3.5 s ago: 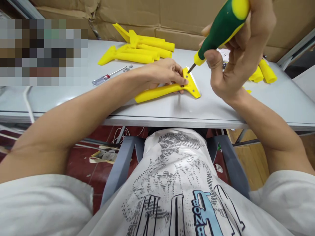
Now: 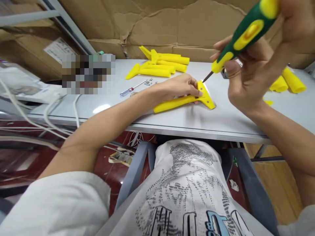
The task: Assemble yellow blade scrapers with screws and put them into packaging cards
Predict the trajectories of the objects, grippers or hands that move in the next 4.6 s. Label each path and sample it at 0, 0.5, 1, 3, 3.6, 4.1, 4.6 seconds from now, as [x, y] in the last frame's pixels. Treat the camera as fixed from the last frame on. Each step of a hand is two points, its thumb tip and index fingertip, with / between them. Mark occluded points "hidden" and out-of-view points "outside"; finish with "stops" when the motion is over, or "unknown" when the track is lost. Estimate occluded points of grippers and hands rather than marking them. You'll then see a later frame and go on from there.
green and yellow screwdriver: [237, 43] [232, 44] [221, 57] [219, 57] [221, 63] [247, 55] [230, 54]
right hand: [227, 78]/[254, 17] [227, 75]/[267, 8] [224, 73]/[269, 22] [210, 78]/[222, 31] [212, 85]/[221, 37] [219, 73]/[221, 56] [213, 75]/[263, 1]

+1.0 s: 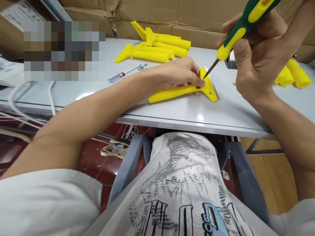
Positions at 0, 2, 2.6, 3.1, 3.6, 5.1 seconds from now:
green and yellow screwdriver: [239, 31] [233, 34] [236, 42] [265, 36] [253, 25] [233, 31]
right hand: [238, 55]/outside [218, 63]/outside [222, 70]/[240, 4] [229, 58]/[231, 37] unknown

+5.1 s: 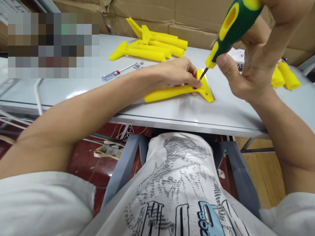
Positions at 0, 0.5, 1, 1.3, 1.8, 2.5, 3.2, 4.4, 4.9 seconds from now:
green and yellow screwdriver: [228, 33] [236, 29] [246, 25] [240, 23] [241, 27] [232, 35] hidden [237, 24] [237, 31]

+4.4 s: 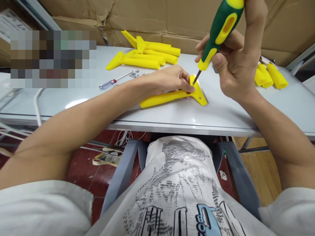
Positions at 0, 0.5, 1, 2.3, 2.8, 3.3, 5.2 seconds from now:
green and yellow screwdriver: [217, 37] [220, 41] hidden [218, 40] [220, 46] [240, 28] [245, 31]
right hand: [214, 58]/outside [205, 70]/[233, 15] unknown

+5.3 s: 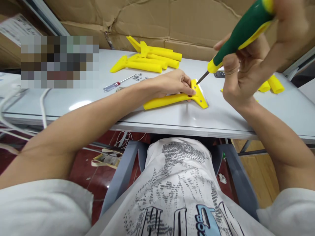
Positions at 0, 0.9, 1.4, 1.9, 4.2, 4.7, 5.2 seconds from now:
green and yellow screwdriver: [235, 41] [219, 49] [219, 47] [213, 51] [216, 52] [214, 54] [213, 51]
right hand: [227, 59]/[248, 12] [221, 70]/[241, 14] [221, 71]/[244, 13] [214, 65]/[225, 16] [215, 74]/[221, 21] [213, 81]/[221, 26] [212, 76]/[217, 21]

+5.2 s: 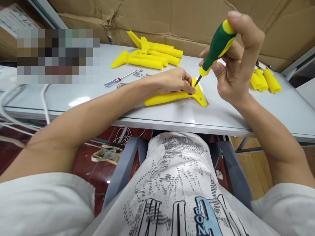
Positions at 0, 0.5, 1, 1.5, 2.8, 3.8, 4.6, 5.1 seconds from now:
green and yellow screwdriver: [215, 51] [215, 47] [220, 55] [223, 45] [219, 51] [220, 47] [215, 50] [216, 52]
right hand: [212, 75]/[219, 22] [209, 64]/[223, 16] [201, 76]/[221, 31] [214, 71]/[230, 23] [200, 71]/[227, 33] [210, 73]/[240, 19] [208, 70]/[228, 19] [205, 74]/[226, 22]

